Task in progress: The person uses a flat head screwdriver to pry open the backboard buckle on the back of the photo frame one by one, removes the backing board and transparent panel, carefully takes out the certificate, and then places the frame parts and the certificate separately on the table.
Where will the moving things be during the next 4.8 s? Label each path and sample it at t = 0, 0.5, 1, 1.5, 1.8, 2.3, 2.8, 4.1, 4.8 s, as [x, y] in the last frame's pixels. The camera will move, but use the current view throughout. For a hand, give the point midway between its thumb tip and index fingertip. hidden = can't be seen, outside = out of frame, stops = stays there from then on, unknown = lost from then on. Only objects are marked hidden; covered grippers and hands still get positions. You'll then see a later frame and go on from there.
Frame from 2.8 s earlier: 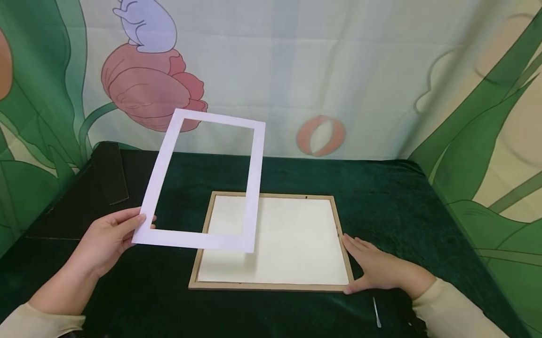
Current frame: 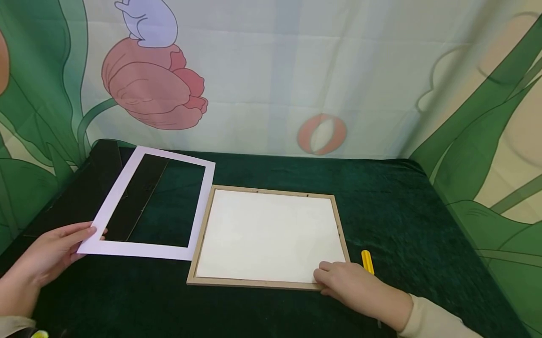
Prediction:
white paper mat border: hidden [179, 195] [193, 195] stops
red-bordered certificate with white back: [271, 236] [271, 236] [271, 236] [271, 236] [271, 236] [271, 236] [271, 236] [273, 231] [278, 208]
right hand: [317, 283] [317, 283] [316, 282] [317, 282] [317, 279] [325, 256] [325, 257] [310, 256] [327, 224]

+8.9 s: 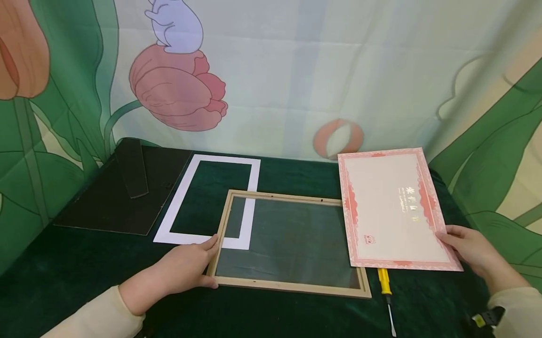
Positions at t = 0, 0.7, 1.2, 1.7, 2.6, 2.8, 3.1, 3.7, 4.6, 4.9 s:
red-bordered certificate with white back: [393, 208] [403, 214] [409, 220] [411, 217] [414, 213] stops
right hand: [424, 227] [435, 224] [443, 223] unknown

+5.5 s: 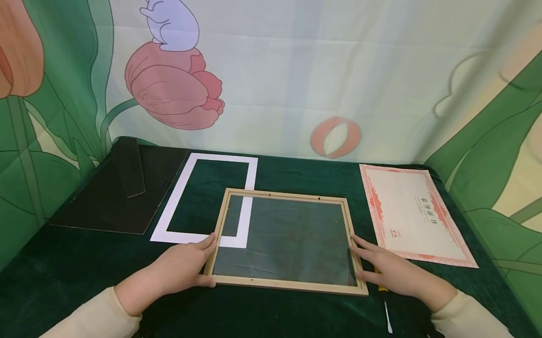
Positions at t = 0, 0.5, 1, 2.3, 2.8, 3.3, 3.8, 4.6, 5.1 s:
transparent plastic panel: [285, 239] [285, 239] [285, 239] [285, 232] [286, 231] [286, 233] [287, 232] [291, 224] [302, 228]
left hand: [223, 255] [223, 255] [224, 245] [222, 226] [226, 224] [227, 231] [227, 230] [224, 224] [230, 231]
right hand: [343, 252] [342, 255] [342, 257] [343, 253] [343, 254] [343, 253] [343, 250] [351, 225] [363, 230]

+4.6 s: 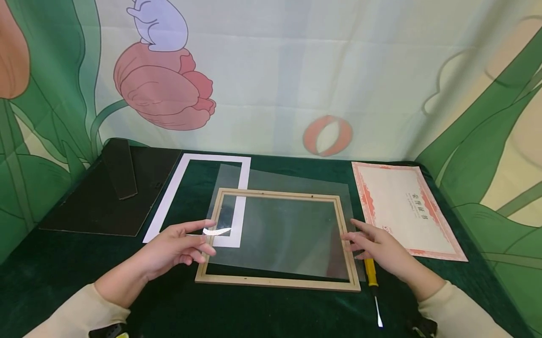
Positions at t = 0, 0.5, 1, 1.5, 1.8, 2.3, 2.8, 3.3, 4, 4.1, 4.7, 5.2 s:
wooden photo frame: [279, 238] [279, 238] [279, 238] [279, 238] [278, 238] [278, 231] [277, 231] [258, 222] [185, 199] [175, 196] [175, 193] [184, 190]
transparent plastic panel: [284, 223] [294, 227] [310, 224] [315, 221] [317, 220] [322, 213] [329, 206] [345, 197] [347, 201] [345, 201] [337, 199] [325, 202]
left hand: [216, 224] [223, 231] [217, 232] [216, 243] [215, 243] [216, 228] [215, 217] [192, 218] [122, 210] [114, 210] [112, 209] [118, 207]
right hand: [343, 223] [354, 227] [365, 227] [370, 227] [372, 227] [376, 225] [382, 222] [390, 219] [387, 221] [386, 221] [379, 219] [346, 229]

